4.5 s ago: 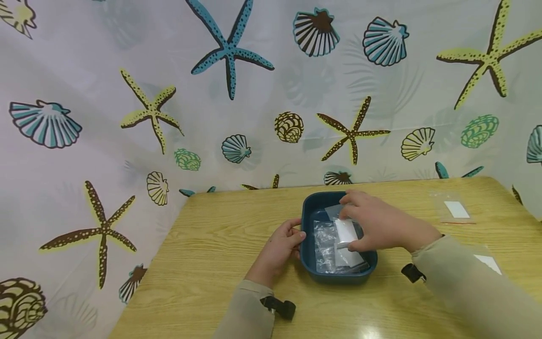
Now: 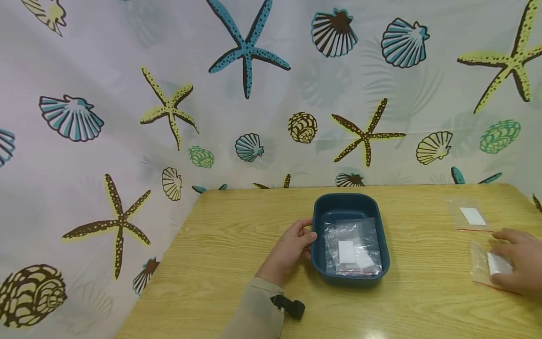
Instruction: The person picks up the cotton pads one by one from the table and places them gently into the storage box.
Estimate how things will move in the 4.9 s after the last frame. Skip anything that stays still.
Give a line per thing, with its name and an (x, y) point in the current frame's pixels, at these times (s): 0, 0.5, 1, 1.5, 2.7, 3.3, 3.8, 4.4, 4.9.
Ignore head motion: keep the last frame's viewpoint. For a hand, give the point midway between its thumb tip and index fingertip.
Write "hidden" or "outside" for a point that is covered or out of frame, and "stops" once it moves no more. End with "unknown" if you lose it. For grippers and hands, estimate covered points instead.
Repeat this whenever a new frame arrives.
cotton pad in clear zip bag: (495, 265) (486, 266) (488, 261) (472, 251) (388, 229) (365, 231) (362, 248) stops
right hand: (453, 255) (447, 253) (446, 255) (432, 249) (361, 228) (342, 227) (344, 226) (358, 222) (388, 215)

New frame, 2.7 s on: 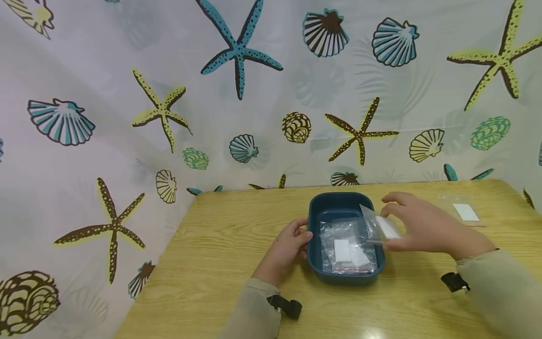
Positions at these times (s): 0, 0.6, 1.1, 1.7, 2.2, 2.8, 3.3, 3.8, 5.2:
cotton pad in clear zip bag: (382, 227) (360, 229) (358, 246) stops
cotton pad in clear zip bag: (463, 211) (463, 211) (463, 211) (463, 211) (463, 211) (463, 211) (461, 213) (459, 214) (407, 208)
right hand: (356, 227) (337, 226) (339, 225) (353, 220) (382, 213) (422, 207) unknown

